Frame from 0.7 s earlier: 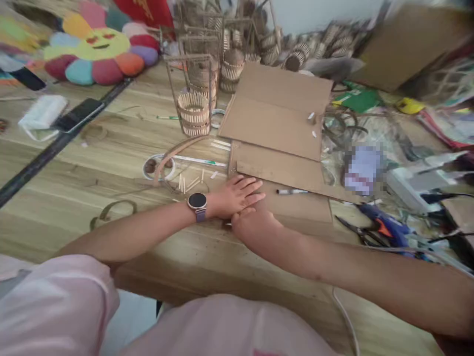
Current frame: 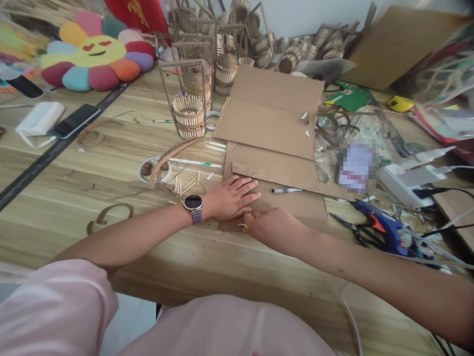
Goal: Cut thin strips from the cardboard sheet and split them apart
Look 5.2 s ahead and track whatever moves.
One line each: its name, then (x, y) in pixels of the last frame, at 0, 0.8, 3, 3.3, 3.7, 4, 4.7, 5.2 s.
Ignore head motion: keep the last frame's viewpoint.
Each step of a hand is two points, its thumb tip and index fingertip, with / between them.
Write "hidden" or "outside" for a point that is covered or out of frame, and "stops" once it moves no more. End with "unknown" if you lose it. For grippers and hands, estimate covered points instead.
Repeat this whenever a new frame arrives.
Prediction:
yellow and black utility knife: (244, 226) (245, 226) (312, 209) stops
left hand: (250, 210)/(258, 196) (250, 211)/(257, 196) (263, 236)/(256, 224) (257, 230)/(255, 233) (257, 232)/(254, 231) (260, 231)/(262, 211) (250, 217)/(248, 222) (252, 218)/(248, 221)
right hand: (252, 225)/(254, 224) (265, 225)/(255, 225) unknown

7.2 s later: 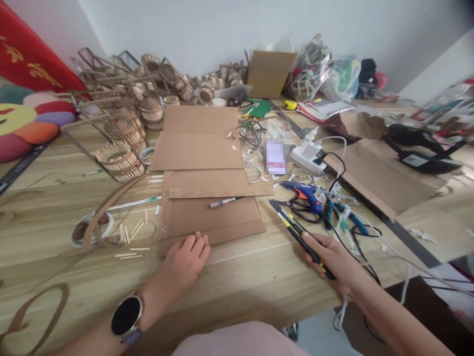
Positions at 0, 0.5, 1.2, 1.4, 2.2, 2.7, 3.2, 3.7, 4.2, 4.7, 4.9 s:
yellow and black utility knife: (301, 237) (302, 235) (297, 232) (296, 231) (291, 237) (290, 240) (288, 243) (286, 246) (284, 248) stops
left hand: (194, 251)/(206, 240) (193, 249)/(205, 241) (223, 242)/(212, 243) (238, 241)/(248, 231) (243, 251)/(255, 230) (244, 252)/(255, 230) (245, 251)/(257, 228) (249, 251)/(257, 227) (256, 241)/(262, 227) (235, 245)/(247, 232) unknown
right hand: (299, 233)/(305, 253) (298, 233)/(296, 230) (294, 239)/(281, 224) (295, 235)/(279, 221) (289, 244)/(278, 230) (289, 248)/(278, 233) (288, 250)/(278, 234) (287, 256)/(277, 236) (286, 256)/(278, 236) stops

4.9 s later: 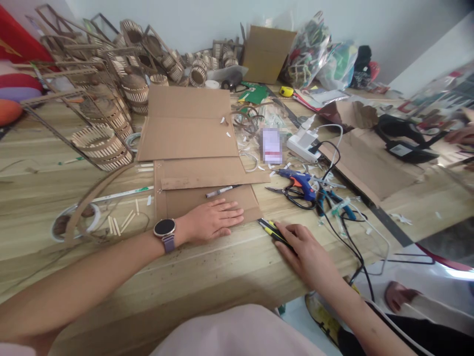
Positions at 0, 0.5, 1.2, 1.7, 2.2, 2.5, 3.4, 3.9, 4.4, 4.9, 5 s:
brown cardboard sheet: (207, 196) (206, 196) (214, 198) stops
right hand: (278, 243)/(272, 224) (279, 245)/(271, 226) (288, 245)/(280, 227) (283, 244)/(277, 226) (280, 245)/(274, 227) (279, 246)/(272, 228) (278, 246)/(270, 227) (277, 247)/(269, 229) (272, 247)/(265, 229) stops

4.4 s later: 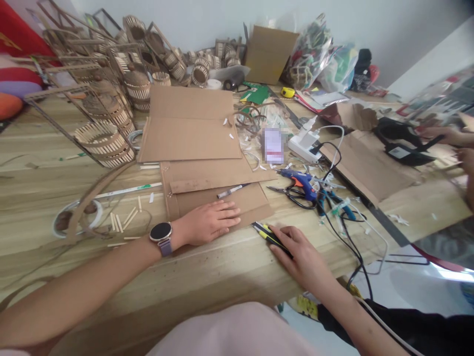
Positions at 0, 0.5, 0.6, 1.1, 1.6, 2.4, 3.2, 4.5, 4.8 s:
yellow and black utility knife: (273, 239) (274, 238) (273, 238) (270, 241) (256, 247) (225, 261) (204, 264) (285, 201) (285, 201)
thin cardboard strip: hidden hidden hidden hidden hidden hidden hidden (214, 237) (224, 202)
left hand: (230, 230)/(239, 222) (232, 230)/(241, 222) (232, 230)/(241, 222) (232, 230)/(242, 222) (231, 230)/(241, 222) (232, 227)/(242, 221) (231, 231)/(242, 223) (189, 224)/(202, 219) (159, 214)/(171, 206)
right hand: (274, 245)/(267, 227) (275, 245)/(267, 228) (275, 246)/(267, 228) (272, 248)/(264, 230) (258, 254)/(251, 235) (231, 269)/(219, 249) (217, 267)/(205, 255) (248, 230)/(247, 230) (251, 227)/(252, 230)

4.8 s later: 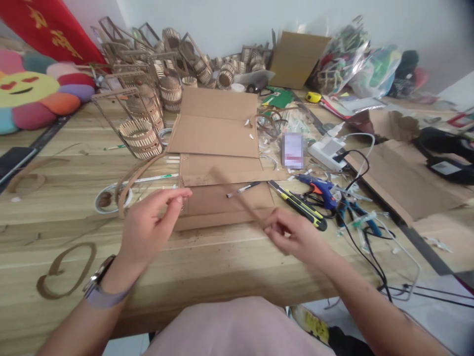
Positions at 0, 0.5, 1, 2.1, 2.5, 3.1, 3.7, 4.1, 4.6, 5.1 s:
thin cardboard strip: (238, 199) (245, 187) (216, 184) (205, 168) (208, 157) (208, 156) (224, 157) (223, 163) (236, 173) (239, 187)
left hand: (183, 200)/(193, 195) (243, 221)/(245, 229) (226, 207)/(223, 220) (218, 204)/(220, 215) (220, 207)/(221, 215) (219, 209)/(223, 216) (227, 218)/(230, 216) (226, 226)/(231, 223) (225, 223)/(232, 225) (225, 226)/(228, 233)
right hand: (263, 225)/(264, 229) (244, 191)/(241, 197) (226, 217)/(227, 216) (225, 227)/(223, 233) (227, 227)/(225, 233) (228, 228)/(230, 234) stops

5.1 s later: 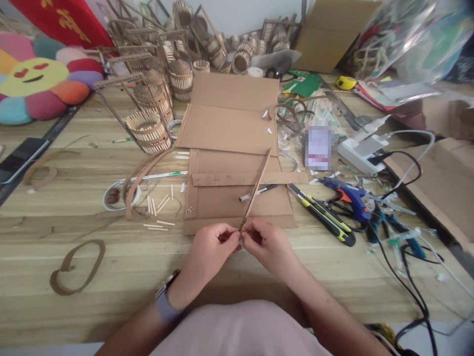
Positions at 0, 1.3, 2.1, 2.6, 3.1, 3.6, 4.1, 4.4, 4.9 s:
thin cardboard strip: (255, 192) (227, 184) (250, 178) (253, 180) (245, 189) (242, 188) (237, 192) (232, 176) (251, 177)
right hand: (244, 235)/(245, 242) (245, 233)/(241, 235) (249, 231)/(246, 237) (245, 231)/(240, 234) (253, 233)/(248, 239) (248, 234)/(241, 231) (253, 232)/(247, 234) (249, 235)/(241, 235) (250, 237)/(241, 236)

